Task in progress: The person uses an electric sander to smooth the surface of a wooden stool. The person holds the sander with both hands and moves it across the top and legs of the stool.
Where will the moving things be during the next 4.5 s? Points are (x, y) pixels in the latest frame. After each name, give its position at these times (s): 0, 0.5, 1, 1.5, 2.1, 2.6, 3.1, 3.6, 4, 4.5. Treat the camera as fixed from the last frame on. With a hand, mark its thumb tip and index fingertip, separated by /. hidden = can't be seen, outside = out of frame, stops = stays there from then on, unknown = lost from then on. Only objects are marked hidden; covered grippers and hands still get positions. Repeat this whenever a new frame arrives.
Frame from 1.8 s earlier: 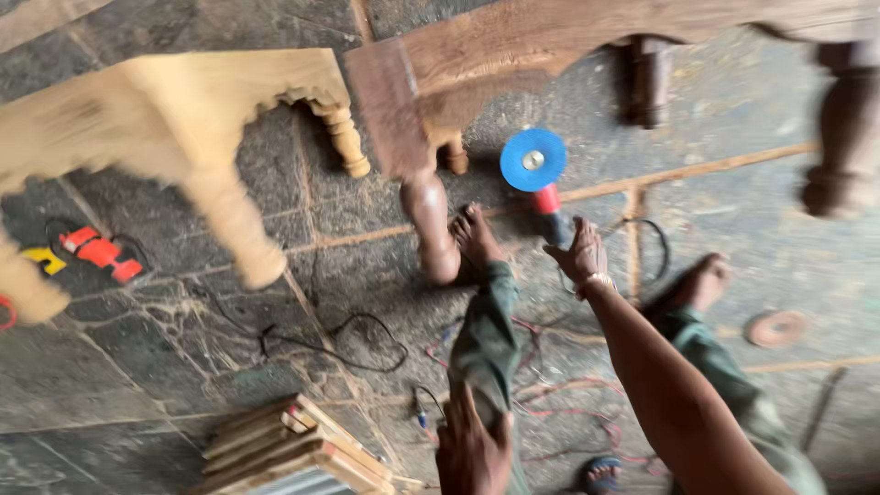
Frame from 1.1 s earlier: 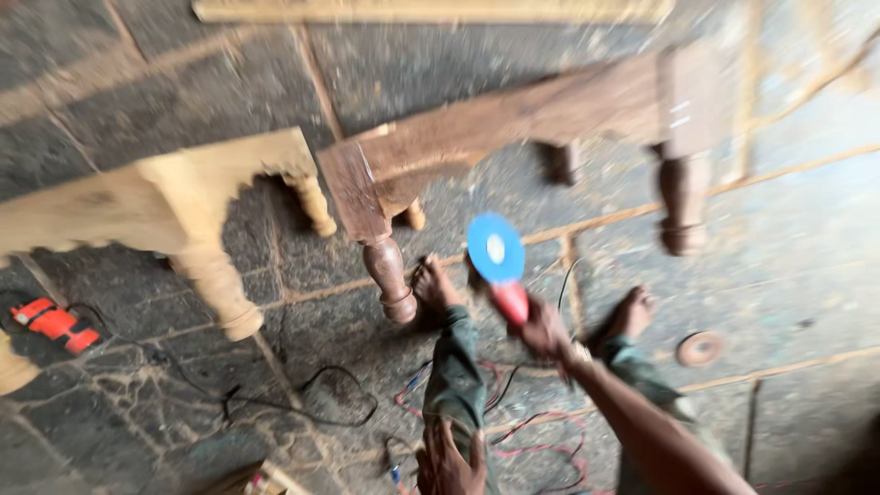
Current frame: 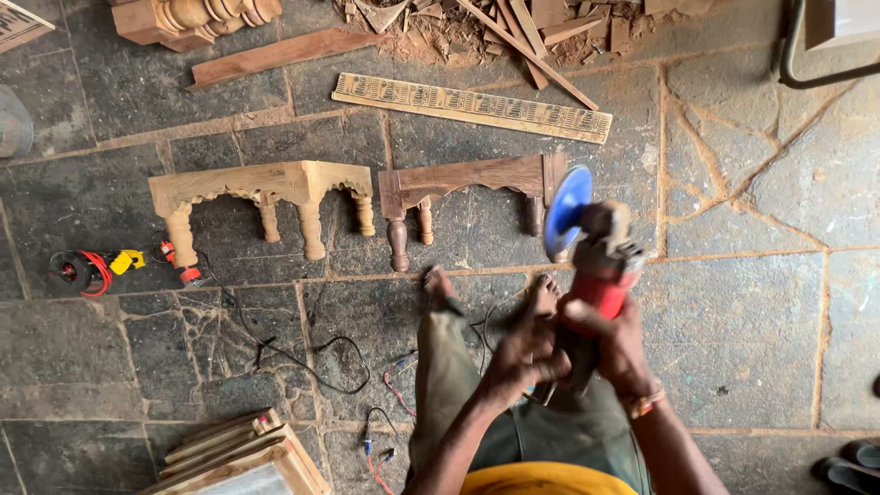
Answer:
red electric sander with blue disc: (600, 272) (580, 194) (469, 155) (440, 154) (408, 168) (408, 170) (407, 169) (391, 165) (377, 177) (408, 181)
left hand: (571, 364)/(560, 308) (537, 306)/(547, 270) (475, 260)/(474, 232) (453, 180)/(463, 179) (421, 184)/(436, 179) (419, 183)/(433, 182) (414, 182)/(429, 179) (405, 178)/(421, 174) (397, 192)/(404, 187) (424, 196)/(433, 192)
right hand: (574, 309)/(577, 288) (543, 220)/(551, 207) (438, 183)/(446, 175) (432, 183)/(446, 156) (412, 195)/(425, 175) (413, 195)/(426, 177) (418, 195)/(431, 176) (398, 191)/(409, 168) (379, 198)/(389, 176) (410, 202)/(425, 187)

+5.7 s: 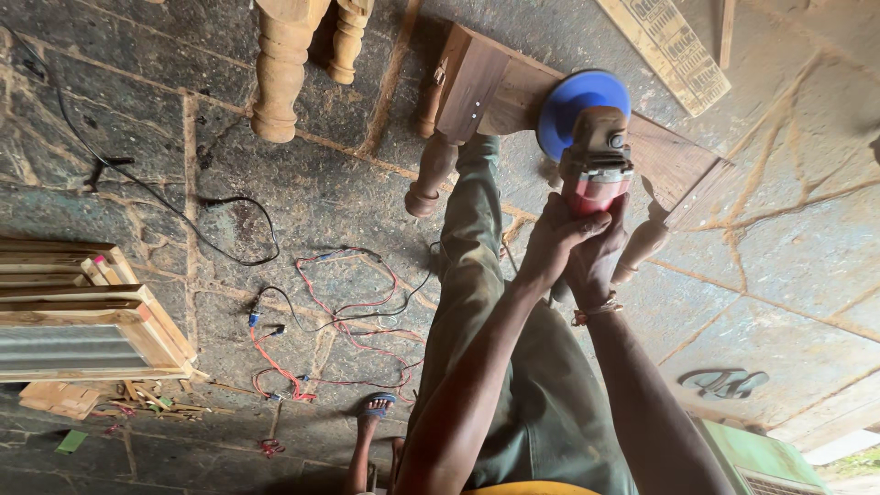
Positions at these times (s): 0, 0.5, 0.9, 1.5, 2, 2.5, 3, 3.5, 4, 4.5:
red electric sander with blue disc: (597, 162) (498, 136) (505, 160) (566, 142) (531, 138) (645, 188) (573, 176) (705, 236) (698, 250) (716, 268)
left hand: (602, 219)/(585, 202) (525, 186)/(515, 166) (535, 211)/(516, 179) (583, 202)/(578, 190) (559, 196)/(540, 163) (660, 245)/(641, 223) (598, 237)/(580, 198) (676, 274)/(662, 254) (684, 297)/(672, 264) (700, 308)/(690, 284)
right hand: (566, 203)/(601, 184) (493, 176)/(527, 152) (498, 202)/(536, 167) (554, 186)/(579, 179) (527, 181)/(560, 160) (615, 223)/(645, 224) (572, 222)/(606, 193) (701, 273)/(749, 261) (691, 281)/(714, 272) (703, 286)/(723, 291)

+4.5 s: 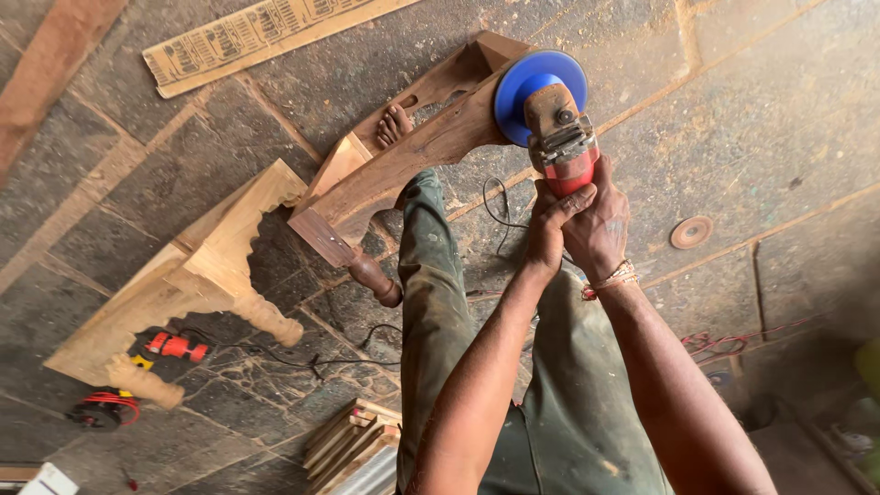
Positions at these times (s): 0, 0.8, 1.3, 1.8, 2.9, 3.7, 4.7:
red electric sander with blue disc: (560, 140) (547, 166) (530, 211) (493, 226) (483, 205) (412, 230) (442, 192)
left hand: (586, 194)/(575, 168) (560, 222)/(551, 199) (538, 264)/(538, 238) (517, 279)/(506, 244) (498, 254)/(492, 225) (444, 273)/(430, 244) (454, 246)/(459, 222)
right hand: (544, 183)/(587, 157) (526, 204)/(567, 183) (508, 251)/(543, 237) (491, 266)/(528, 228) (475, 245)/(505, 217) (425, 269)/(444, 236) (432, 244)/(469, 204)

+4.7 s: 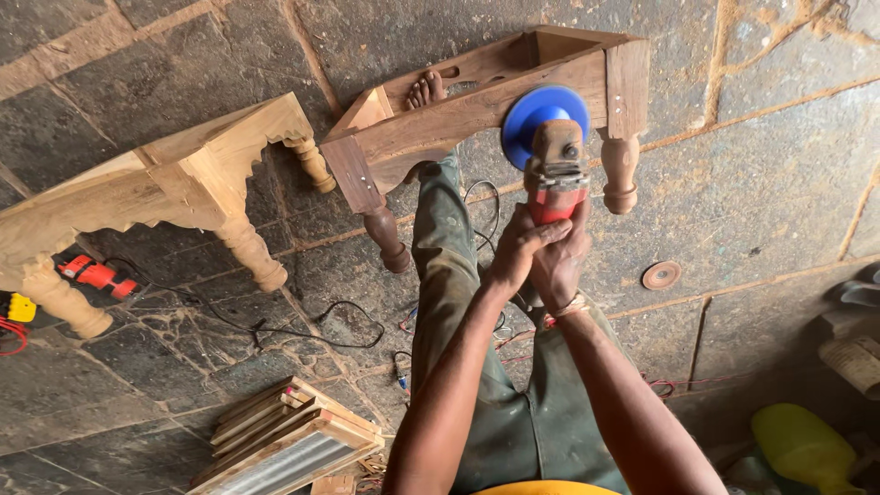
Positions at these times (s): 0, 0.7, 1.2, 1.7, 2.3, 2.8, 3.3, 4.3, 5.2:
red electric sander with blue disc: (554, 170) (429, 206) (483, 172) (401, 206) (403, 197) (398, 205) (384, 208) (369, 183) (391, 166)
left hand: (564, 226)/(561, 205) (464, 244)/(461, 212) (503, 225)/(498, 201) (433, 248)/(442, 223) (423, 246)/(433, 224) (419, 247)/(428, 228) (405, 254)/(423, 228) (393, 228)/(410, 204) (410, 216)/(424, 193)
right hand: (526, 221)/(573, 189) (453, 241)/(471, 197) (489, 211)/(505, 186) (415, 238)/(428, 217) (406, 237)/(432, 218) (392, 246)/(418, 221) (394, 245)/(412, 220) (388, 219)/(409, 195) (410, 200)/(425, 171)

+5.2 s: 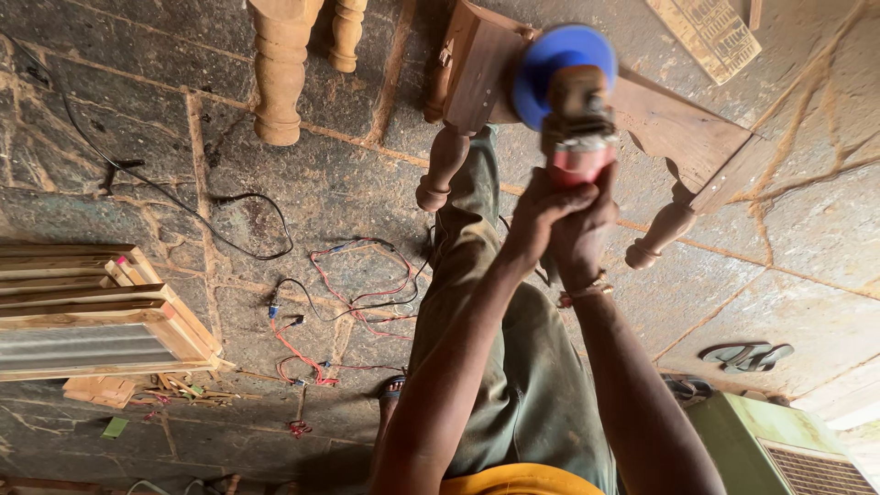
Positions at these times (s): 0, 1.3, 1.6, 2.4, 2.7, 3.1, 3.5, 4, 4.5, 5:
red electric sander with blue disc: (577, 128) (524, 156) (526, 134) (635, 175) (752, 209) (781, 225) (781, 231) (787, 219) (770, 243) (759, 252)
left hand: (587, 192)/(582, 174) (559, 217)/(547, 182) (558, 196)/(547, 164) (642, 242)/(632, 206) (740, 261)/(724, 242) (782, 276)/(750, 249) (780, 285)/(746, 263) (789, 277)/(755, 253) (773, 297)/(742, 275) (767, 304)/(741, 277)
right hand: (574, 172)/(594, 153) (533, 200)/(562, 171) (540, 177)/(565, 153) (629, 224)/(670, 199) (727, 248)/(750, 234) (745, 250)/(772, 250) (743, 255)/(788, 253) (752, 250)/(790, 242) (745, 269)/(780, 260) (720, 278)/(766, 268)

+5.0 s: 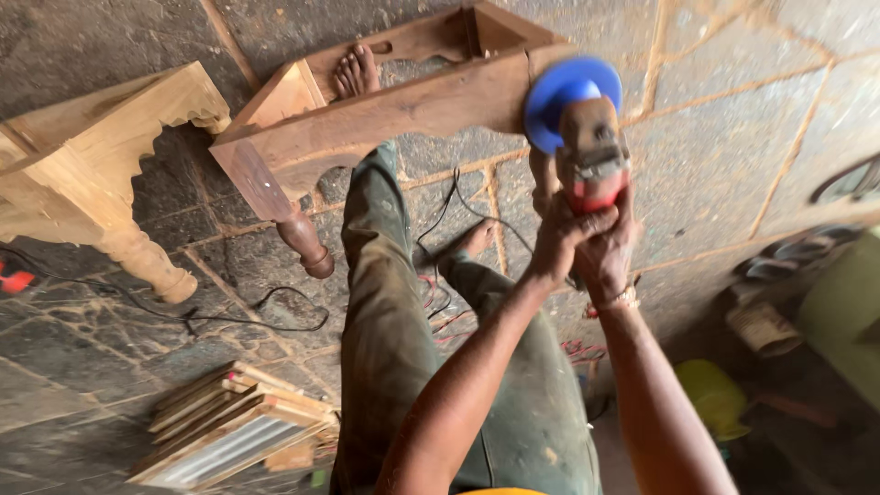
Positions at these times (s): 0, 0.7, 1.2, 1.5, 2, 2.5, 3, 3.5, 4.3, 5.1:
red electric sander with blue disc: (591, 154) (530, 172) (534, 160) (521, 161) (537, 170) (529, 164) (528, 153) (538, 144) (541, 180) (706, 221)
dark brown wooden stool frame: (392, 110) (392, 110) (392, 110) (392, 110) (392, 110) (392, 110) (392, 110) (392, 110) (392, 110) (331, 90)
left hand: (610, 213)/(599, 186) (558, 232)/(555, 201) (557, 228)/(555, 197) (553, 223)/(551, 196) (557, 232)/(557, 202) (555, 227)/(551, 199) (554, 224)/(554, 196) (560, 212)/(559, 184) (568, 242)/(572, 219) (325, 81)/(318, 64)
right hand: (570, 203)/(618, 162) (529, 221)/(556, 202) (528, 212)/(559, 199) (522, 213)/(547, 191) (531, 215)/(558, 196) (524, 213)/(553, 193) (534, 207)/(555, 177) (537, 192)/(559, 159) (543, 231)/(572, 194) (667, 241)/(707, 220)

